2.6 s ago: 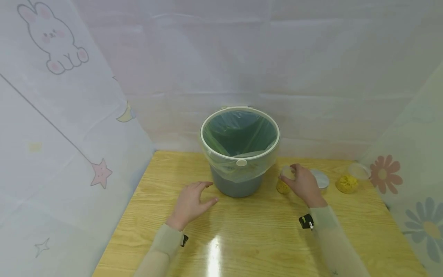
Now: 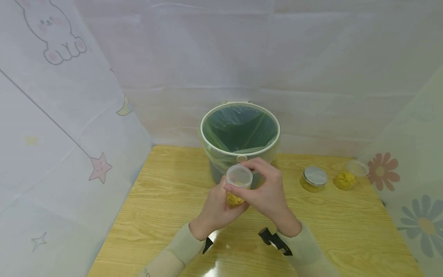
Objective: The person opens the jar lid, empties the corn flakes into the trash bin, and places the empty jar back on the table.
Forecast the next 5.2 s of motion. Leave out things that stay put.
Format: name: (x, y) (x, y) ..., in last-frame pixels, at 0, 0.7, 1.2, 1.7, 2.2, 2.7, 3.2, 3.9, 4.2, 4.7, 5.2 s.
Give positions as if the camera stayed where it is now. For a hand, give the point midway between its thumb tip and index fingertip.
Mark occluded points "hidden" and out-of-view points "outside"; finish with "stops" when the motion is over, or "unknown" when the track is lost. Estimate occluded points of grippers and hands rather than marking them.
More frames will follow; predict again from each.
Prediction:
clear plastic jar: (237, 190) (239, 194) (240, 195) (240, 196) (241, 196) (237, 193) (236, 195) (237, 202) (235, 195) (231, 191) (236, 198)
translucent plastic jar lid: (239, 175) (243, 178) (245, 180) (246, 180) (247, 180) (243, 178) (241, 181) (242, 187) (237, 180) (233, 176) (241, 182)
yellow corn flakes: (235, 199) (237, 202) (237, 204) (238, 204) (238, 204) (233, 200) (234, 204) (235, 209) (233, 202) (230, 198) (233, 206)
left hand: (250, 189) (252, 194) (252, 198) (253, 201) (254, 200) (251, 190) (254, 197) (255, 210) (251, 205) (249, 198) (254, 201)
right hand: (237, 180) (237, 181) (237, 183) (240, 184) (238, 184) (233, 180) (232, 183) (229, 195) (240, 180) (245, 181) (230, 188)

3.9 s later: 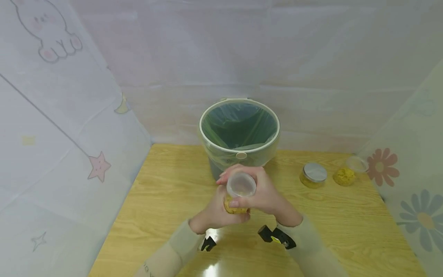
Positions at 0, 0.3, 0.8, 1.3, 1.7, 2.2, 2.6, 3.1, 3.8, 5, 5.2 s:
clear plastic jar: (237, 199) (235, 192) (231, 189) (236, 195) (231, 189) (232, 189) (236, 195) (232, 189) stops
translucent plastic jar lid: (242, 185) (237, 178) (232, 173) (241, 180) (234, 174) (235, 175) (242, 179) (234, 174) stops
yellow corn flakes: (235, 207) (233, 200) (230, 196) (233, 203) (231, 196) (231, 195) (234, 203) (230, 196) stops
left hand: (255, 207) (251, 203) (249, 195) (254, 198) (249, 195) (249, 194) (254, 199) (248, 195) stops
right hand: (229, 193) (240, 178) (245, 178) (230, 186) (244, 176) (241, 178) (232, 185) (246, 176) (239, 179) stops

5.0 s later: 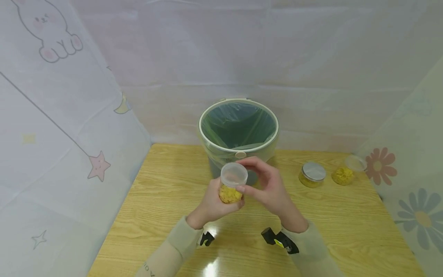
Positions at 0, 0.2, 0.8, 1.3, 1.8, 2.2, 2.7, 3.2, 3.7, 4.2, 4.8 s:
clear plastic jar: (232, 189) (232, 189) (232, 186) (229, 184) (220, 178) (216, 173) (208, 164) (200, 152) (192, 139) (186, 128) (191, 123)
translucent plastic jar lid: (234, 173) (235, 173) (248, 170) (254, 167) (258, 167) (258, 168) (260, 169) (260, 171) stops
yellow corn flakes: (230, 195) (231, 196) (231, 194) (228, 192) (220, 186) (215, 181) (208, 173) (199, 160) (191, 148) (183, 137) (183, 130)
left hand: (247, 193) (248, 194) (248, 194) (244, 192) (235, 186) (231, 181) (225, 172) (215, 155) (202, 140) (196, 128) (200, 124)
right hand: (242, 176) (240, 176) (250, 171) (256, 167) (258, 167) (258, 168) (258, 168) (259, 170) stops

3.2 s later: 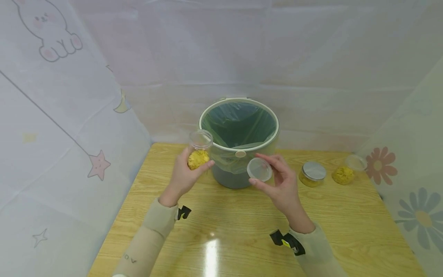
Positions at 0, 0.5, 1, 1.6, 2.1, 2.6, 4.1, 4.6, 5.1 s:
clear plastic jar: (199, 151) (192, 138) (186, 127) (191, 123) (200, 129) stops
yellow corn flakes: (199, 159) (191, 147) (183, 136) (183, 130) (194, 135) (199, 135) stops
left hand: (215, 154) (202, 139) (196, 127) (200, 123) (207, 130) stops

